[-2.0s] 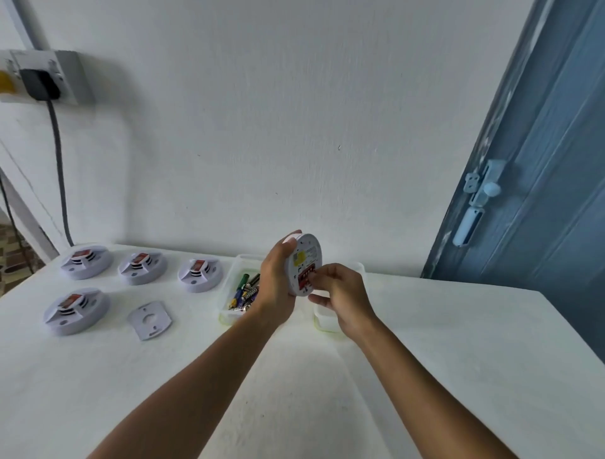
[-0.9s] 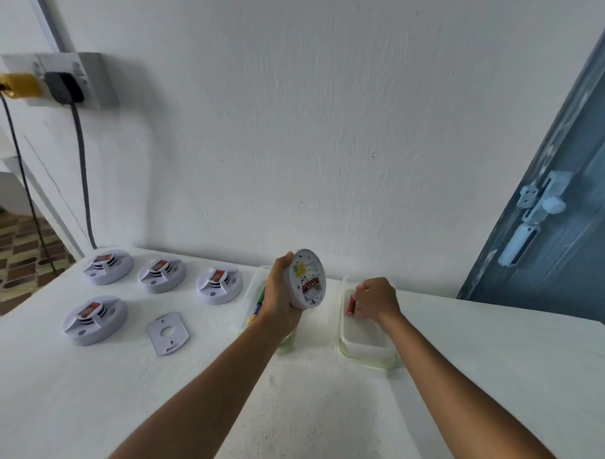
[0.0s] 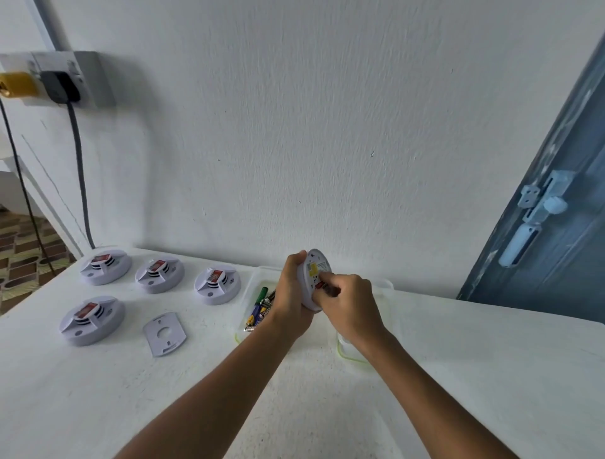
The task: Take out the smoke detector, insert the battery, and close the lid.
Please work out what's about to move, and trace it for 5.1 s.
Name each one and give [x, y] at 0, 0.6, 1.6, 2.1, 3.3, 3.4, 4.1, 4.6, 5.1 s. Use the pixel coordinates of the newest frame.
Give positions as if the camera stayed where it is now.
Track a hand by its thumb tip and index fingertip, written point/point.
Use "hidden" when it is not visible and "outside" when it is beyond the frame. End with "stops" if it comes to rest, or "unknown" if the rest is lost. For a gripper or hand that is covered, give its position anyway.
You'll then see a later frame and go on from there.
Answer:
white round smoke detector: [313, 278] [309, 281] [227, 274] [216, 269] [209, 265] stops
red battery: [321, 285] [360, 295] [357, 308] stops
black and silver battery: hidden hidden hidden hidden [234, 273] [234, 273] [221, 275] stops
left hand: [307, 257]/[324, 265] [297, 255]/[311, 260] [211, 251]/[233, 255] [202, 248]/[225, 251] [189, 242]/[221, 245] [189, 243]/[221, 245] [191, 242]/[224, 245] [188, 240]/[225, 240] [195, 239]/[223, 240]
right hand: [319, 288]/[314, 278] [360, 277]/[363, 283] [269, 310]/[264, 322] [265, 299]/[259, 284] [231, 274]/[234, 257] [230, 280]/[228, 256] [224, 273]/[231, 266] [231, 271]/[231, 262] [261, 283]/[251, 261]

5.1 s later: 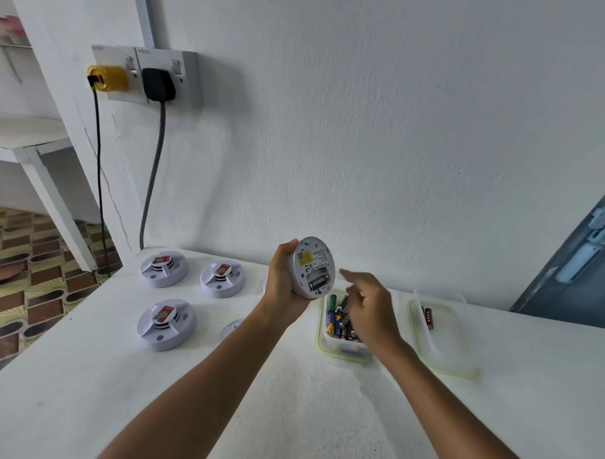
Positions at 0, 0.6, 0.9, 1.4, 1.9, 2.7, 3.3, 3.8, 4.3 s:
white round smoke detector: [311, 268] [295, 283] [293, 283] [301, 287] [305, 282] [309, 281] [311, 281] [306, 288] [307, 295]
black and silver battery: [319, 281] [303, 297] [300, 297] [307, 301] hidden hidden [319, 296] [307, 308] [305, 316]
black and silver battery: hidden hidden [344, 292] [325, 296] [310, 291] [318, 290] [317, 288] [303, 299] [303, 306]
left hand: [300, 245]/[320, 247] [283, 260]/[304, 261] [279, 261]/[300, 262] [288, 263]/[312, 269] [294, 259]/[318, 266] [297, 258]/[316, 262] [297, 257]/[320, 264] [288, 261]/[323, 273] [290, 268]/[326, 277]
right hand: [355, 291]/[342, 269] [344, 302]/[337, 302] [349, 287]/[341, 283] [322, 311]/[314, 290] [299, 298]/[312, 281] [304, 294]/[319, 282] [298, 296]/[314, 284] [307, 291]/[318, 274] [308, 300]/[322, 278]

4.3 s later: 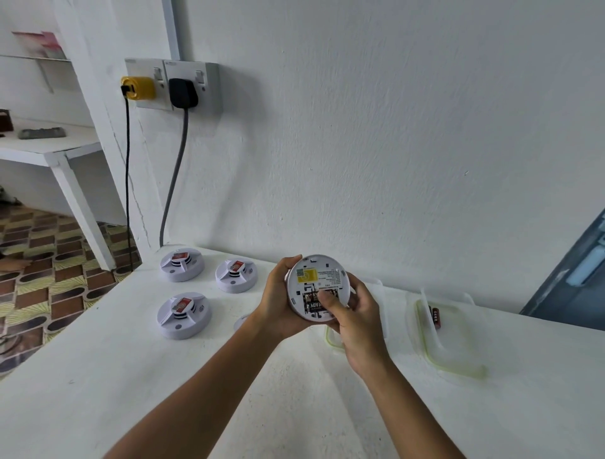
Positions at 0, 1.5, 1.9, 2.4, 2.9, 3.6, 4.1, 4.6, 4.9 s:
white round smoke detector: [318, 288] [184, 353] [175, 355] [179, 355] [172, 356] [191, 355] [227, 355] [233, 357] [234, 358]
white detector cover plate: [241, 323] [238, 328] [184, 341] [185, 348] [183, 352] [187, 355] hidden hidden hidden
black and silver battery: [315, 308] [191, 367] [182, 370] hidden hidden hidden hidden hidden hidden
black and silver battery: [313, 298] [190, 358] [180, 361] hidden hidden hidden hidden hidden hidden
left hand: [302, 262]/[335, 271] [168, 340]/[203, 332] [171, 331]/[201, 331] [173, 338]/[208, 334] [168, 338]/[205, 334] [193, 345]/[214, 323] [204, 330]/[209, 301] [209, 358]/[216, 342] [207, 360]/[215, 343]
right hand: [318, 292]/[331, 272] [241, 342]/[260, 321] [186, 358]/[197, 339] [187, 364]/[199, 342] [177, 351]/[202, 344] [197, 333]/[207, 345] [246, 336]/[243, 325] [226, 386]/[245, 331] [225, 389]/[244, 333]

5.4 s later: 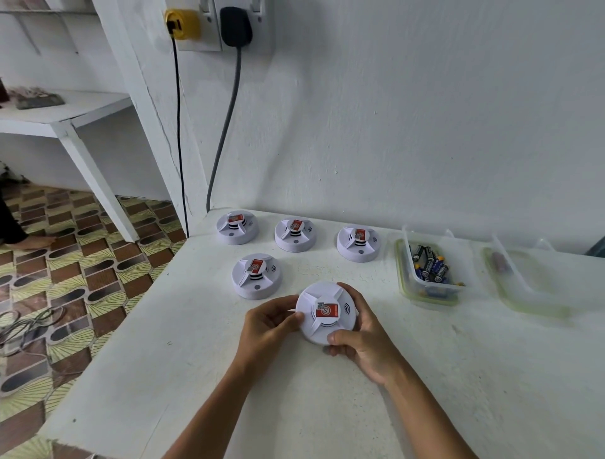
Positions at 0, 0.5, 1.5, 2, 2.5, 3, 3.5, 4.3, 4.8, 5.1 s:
right hand: [326, 341]/[326, 290] [327, 340]/[327, 290] [353, 292]/[327, 285] [353, 295]/[328, 286] [349, 297]/[328, 285] [348, 297]/[331, 285] [345, 298]/[331, 286] stops

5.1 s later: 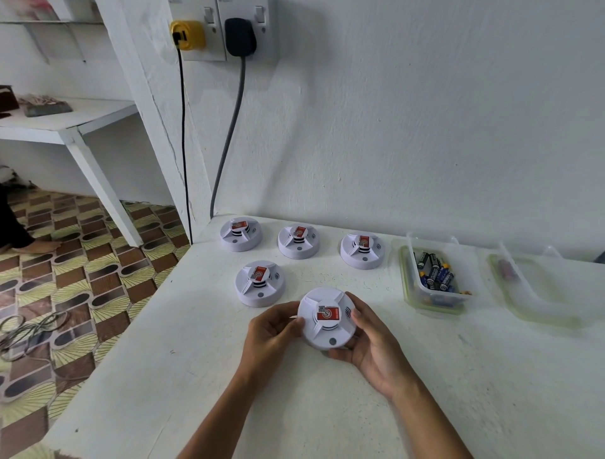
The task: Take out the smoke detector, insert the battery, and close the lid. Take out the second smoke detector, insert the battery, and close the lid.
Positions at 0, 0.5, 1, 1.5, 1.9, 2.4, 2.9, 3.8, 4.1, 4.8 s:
white round smoke detector: [327, 318] [327, 318] [327, 318] [324, 316] [324, 298] [324, 291] [323, 288] [329, 291] stops
white round smoke detector: [260, 282] [260, 282] [260, 282] [260, 282] [260, 282] [260, 282] [263, 282] [244, 262] [229, 265] [230, 265]
white detector cover plate: hidden hidden hidden hidden hidden hidden hidden [256, 265] [236, 264] [248, 267]
left hand: [301, 319]/[304, 307] [302, 318]/[304, 306] [303, 319]/[305, 307] [300, 317]/[305, 308] [298, 293]/[304, 286] [276, 270]/[278, 253] [274, 293]/[273, 256] [240, 247]/[256, 245] [209, 254]/[245, 248] [227, 243]/[260, 247]
right hand: [348, 310]/[335, 295] [348, 310]/[334, 295] [342, 320]/[333, 297] [338, 320]/[329, 298] [295, 325]/[327, 275] [310, 309]/[321, 273] [311, 306]/[327, 266] [304, 295]/[299, 289] [260, 287]/[253, 277] [230, 289]/[255, 253]

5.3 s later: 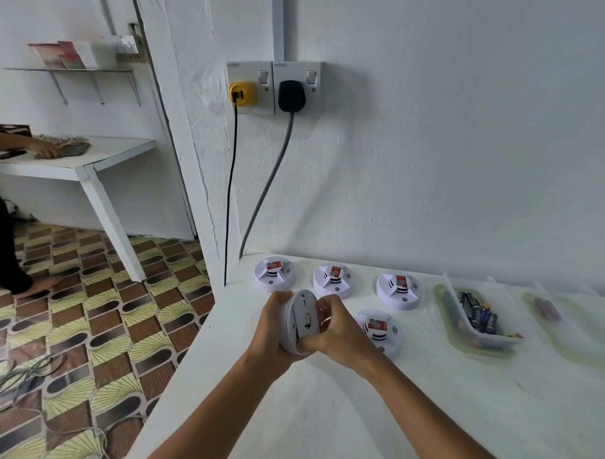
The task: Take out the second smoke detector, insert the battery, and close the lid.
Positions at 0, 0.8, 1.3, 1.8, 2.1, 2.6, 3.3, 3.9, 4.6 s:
white round smoke detector: [294, 324] [249, 296] [399, 279] [599, 281] outside outside outside [584, 282] [561, 279]
white detector cover plate: [304, 321] [285, 328] stops
black and silver battery: hidden [255, 310] [404, 294] [600, 297] outside outside [582, 310] stops
black and silver battery: hidden [254, 301] [394, 287] [577, 289] [604, 290] hidden hidden [576, 288] [579, 296]
left hand: [294, 294]/[317, 305] [235, 274]/[253, 275] [374, 260]/[393, 262] [549, 263]/[576, 268] [583, 263]/[599, 270] outside [570, 273]/[580, 263] [549, 266]/[560, 272] [527, 261]/[530, 262]
right hand: [297, 344]/[310, 311] [287, 341]/[291, 322] [440, 314]/[433, 300] [597, 308]/[585, 296] outside/[603, 292] [604, 297]/outside [571, 300]/[577, 304] [577, 294]/[567, 278] [574, 277]/[575, 275]

